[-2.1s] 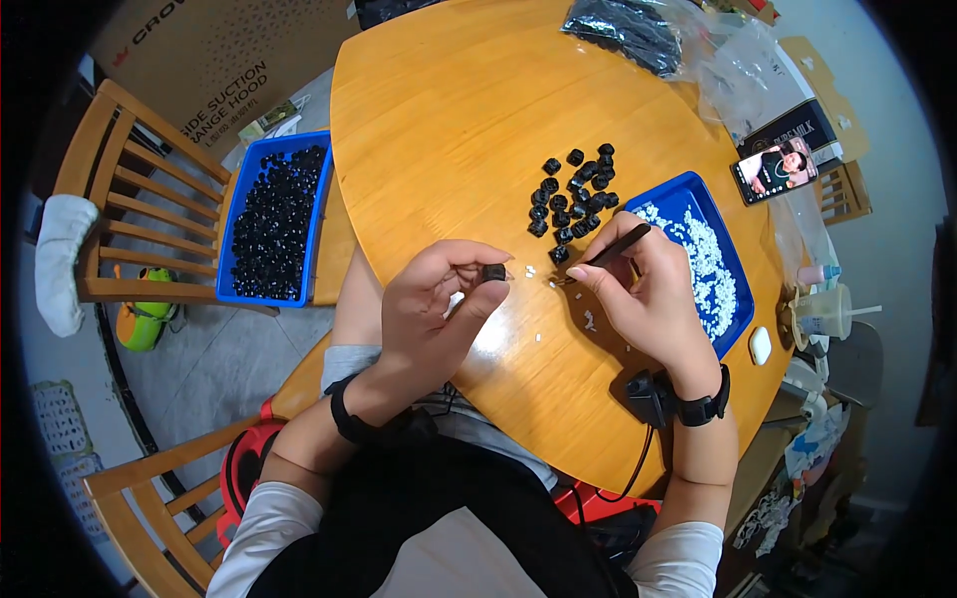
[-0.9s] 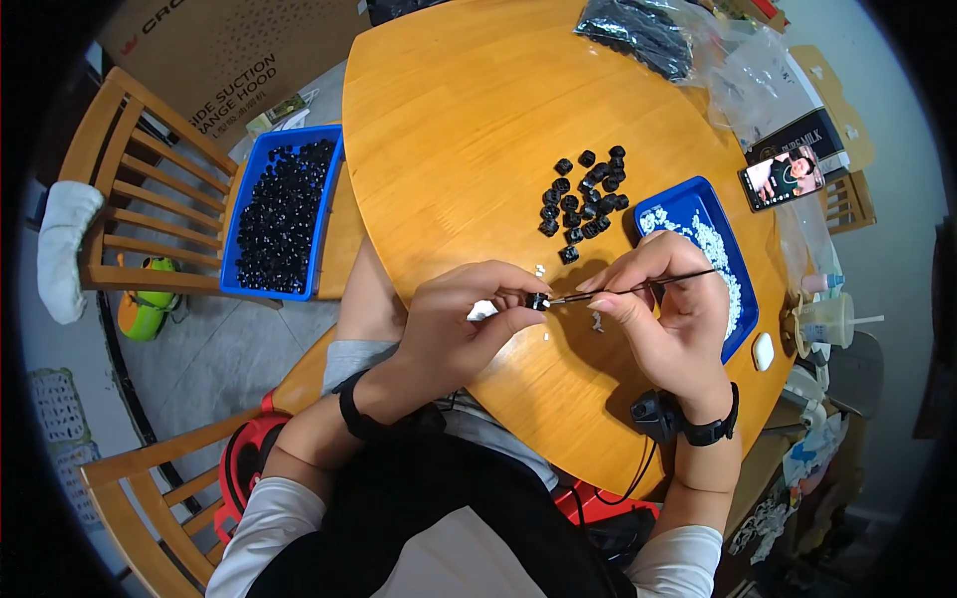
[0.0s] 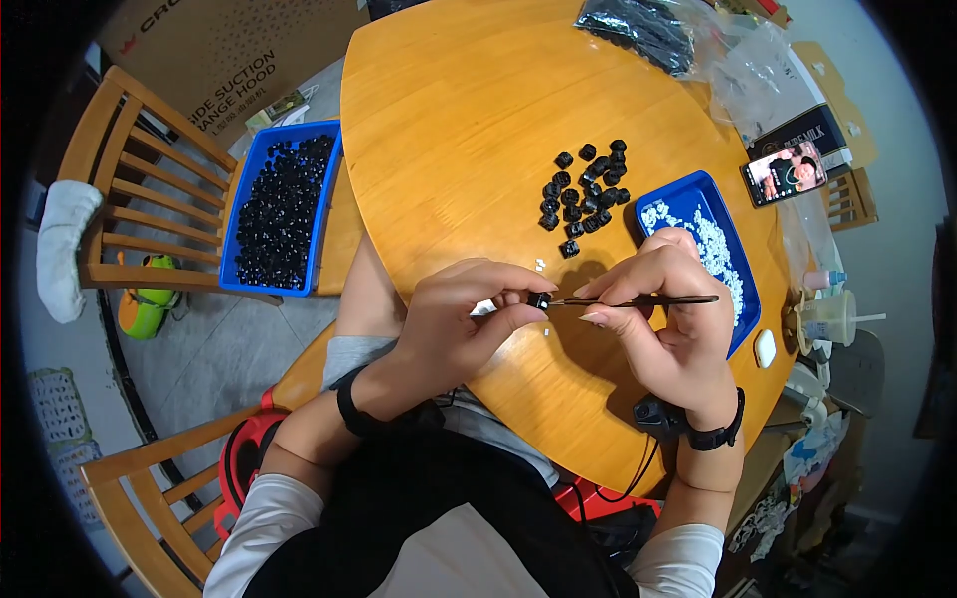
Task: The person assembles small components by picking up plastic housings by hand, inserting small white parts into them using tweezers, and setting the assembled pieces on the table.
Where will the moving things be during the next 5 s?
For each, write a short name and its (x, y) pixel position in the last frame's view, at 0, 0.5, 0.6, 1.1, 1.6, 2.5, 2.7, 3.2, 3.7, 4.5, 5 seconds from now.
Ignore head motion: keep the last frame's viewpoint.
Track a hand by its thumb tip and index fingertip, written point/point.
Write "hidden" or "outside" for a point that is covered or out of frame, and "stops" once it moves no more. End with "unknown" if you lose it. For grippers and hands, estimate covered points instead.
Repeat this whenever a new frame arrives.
black tweezers: (634, 300) (630, 299) (637, 287) (593, 282) (615, 279) (636, 277) (637, 277) (629, 286) (635, 286) (639, 263) (631, 257)
black plastic housing: (538, 300) (537, 303) (534, 298) (514, 276) (521, 284) (538, 297) (541, 303) (541, 305) (539, 305) (375, 208) hidden
small white insert: (544, 302) (543, 304) (539, 298) (517, 276) hidden hidden hidden hidden hidden hidden hidden
small white insert: (546, 332) (546, 332) (546, 332) (546, 332) (549, 319) (547, 299) (546, 302) (544, 308) (542, 308) hidden hidden
left hand: (535, 315)/(546, 289) (530, 317)/(541, 290) (526, 311)/(539, 283) (518, 290)/(526, 264) (514, 298)/(525, 262) (522, 307)/(539, 283) (525, 313)/(540, 298) (529, 314)/(545, 293) (528, 313)/(545, 295) (369, 218)/(376, 191) (258, 187)/(253, 169)
right hand: (587, 310)/(610, 307) (586, 306)/(607, 303) (593, 298)/(615, 294) (565, 304)/(590, 289) (582, 300)/(604, 288) (597, 290)/(625, 278) (594, 292)/(622, 280) (592, 300)/(613, 290) (593, 300)/(616, 290) (621, 284)/(636, 272) (615, 274)/(624, 265)

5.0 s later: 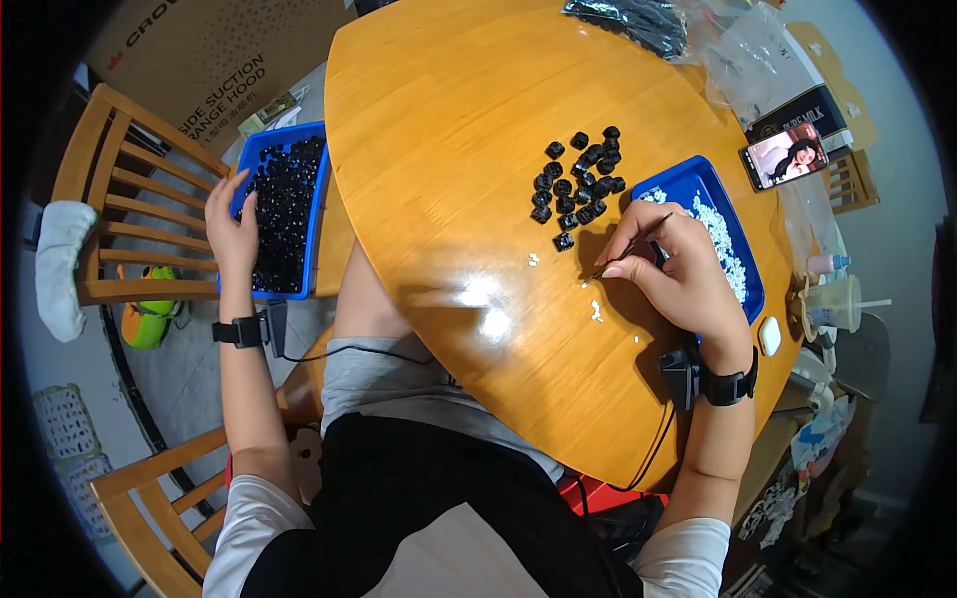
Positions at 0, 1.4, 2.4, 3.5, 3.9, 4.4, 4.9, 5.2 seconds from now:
black tweezers: (630, 248) (638, 289) (640, 310) (599, 237) (620, 274) (617, 289) (618, 308) (605, 274)
black plastic housing: (564, 241) (534, 322) (529, 325) (490, 290) (515, 305) (518, 310) (518, 313) (449, 268)
small white insert: (583, 284) (542, 326) (532, 331) hidden hidden hidden hidden hidden
small white insert: (532, 260) (532, 260) (532, 260) (536, 260) (519, 304) (520, 312) (519, 316) hidden
left hand: (251, 192)/(246, 174) (531, 339)/(539, 313) (524, 340)/(527, 314) (493, 303)/(503, 279) (506, 322)/(520, 293) (509, 322)/(528, 294) (506, 325)/(517, 300) (442, 282)/(448, 252)
right hand: (613, 266)/(622, 257) (596, 307)/(633, 286) (587, 328)/(617, 318) (571, 249)/(587, 242) (583, 285)/(610, 271) (572, 303)/(600, 292) (568, 322)/(594, 315) (574, 291)/(597, 283)

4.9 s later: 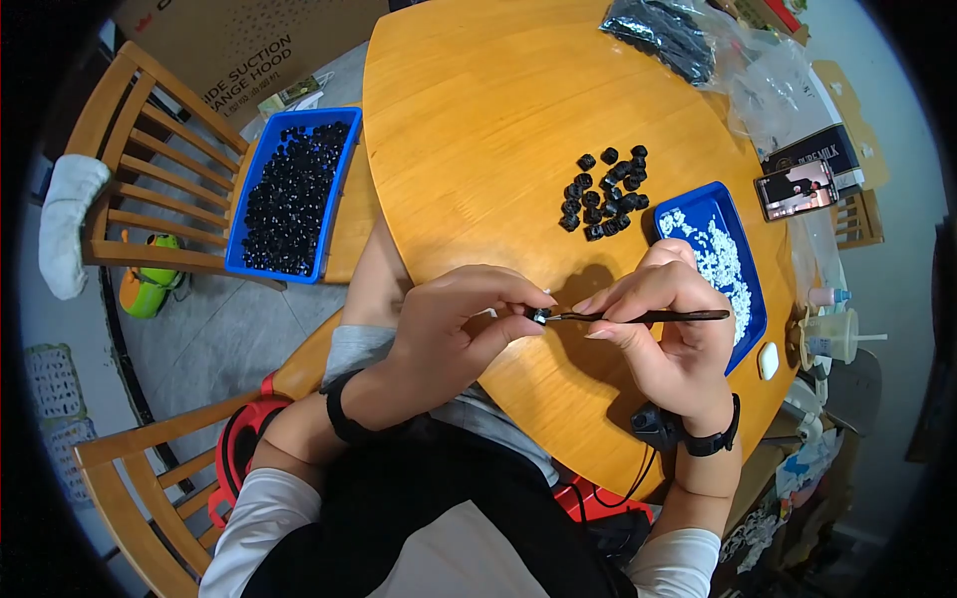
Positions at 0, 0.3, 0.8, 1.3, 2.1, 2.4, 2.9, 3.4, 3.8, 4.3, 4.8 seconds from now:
black tweezers: (639, 317) (625, 284) (605, 268) (606, 271) (608, 273) (610, 273) (607, 273) (660, 249) (663, 254) (653, 287) (645, 309)
black plastic housing: (537, 315) (475, 265) hidden hidden hidden hidden hidden hidden hidden hidden hidden
black plastic housing: (570, 221) (570, 221) (570, 221) (570, 221) (570, 221) (570, 221) (570, 221) (572, 223) (560, 251) (555, 307) (553, 312)
small white insert: hidden (547, 294) (545, 292) (547, 299) (556, 306) (559, 309) (559, 306) (595, 276) (588, 279) (563, 310) (558, 316)
left hand: (523, 326)/(537, 302) (466, 278)/(476, 248) (269, 176)/(266, 164) (502, 304)/(503, 289) (541, 310)/(542, 302) (541, 310)/(540, 301) (539, 307)/(538, 301) (548, 240)/(555, 228) (554, 267)/(566, 241) (549, 328)/(558, 298) (550, 328)/(557, 302)
right hand: (589, 327)/(615, 321) (594, 298)/(617, 292) (578, 283)/(591, 274) (583, 289)/(601, 279) (583, 288)/(600, 282) (580, 293)/(602, 281) (575, 292)/(597, 281) (626, 263)/(648, 255) (629, 264)/(651, 254) (610, 300)/(637, 292) (601, 320)/(630, 316)

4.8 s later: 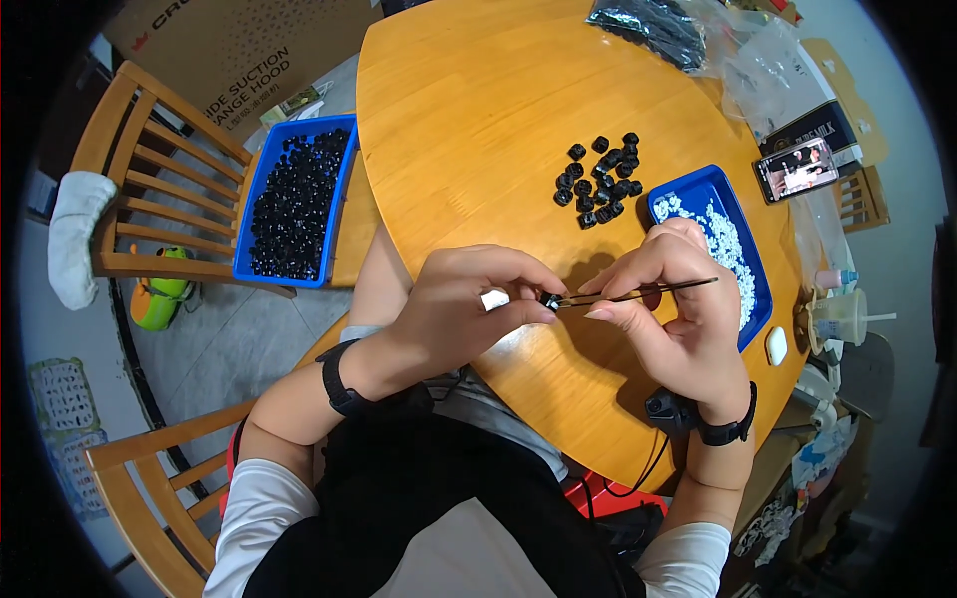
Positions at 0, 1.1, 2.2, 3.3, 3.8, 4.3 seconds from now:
black tweezers: (639, 292) (605, 259) (630, 286) (649, 263) (644, 256) (640, 256)
black plastic housing: (549, 300) (509, 262) (538, 309) (469, 258) hidden hidden
left hand: (547, 317)/(553, 291) (510, 277)/(513, 245) (525, 320)/(539, 300) (453, 264)/(467, 241) (268, 184)/(265, 171) (535, 213)/(538, 196)
right hand: (595, 305)/(624, 300) (574, 275)/(597, 268) (586, 300)/(612, 294) (618, 286)/(642, 274) (624, 277)/(639, 265) (617, 278)/(633, 268)

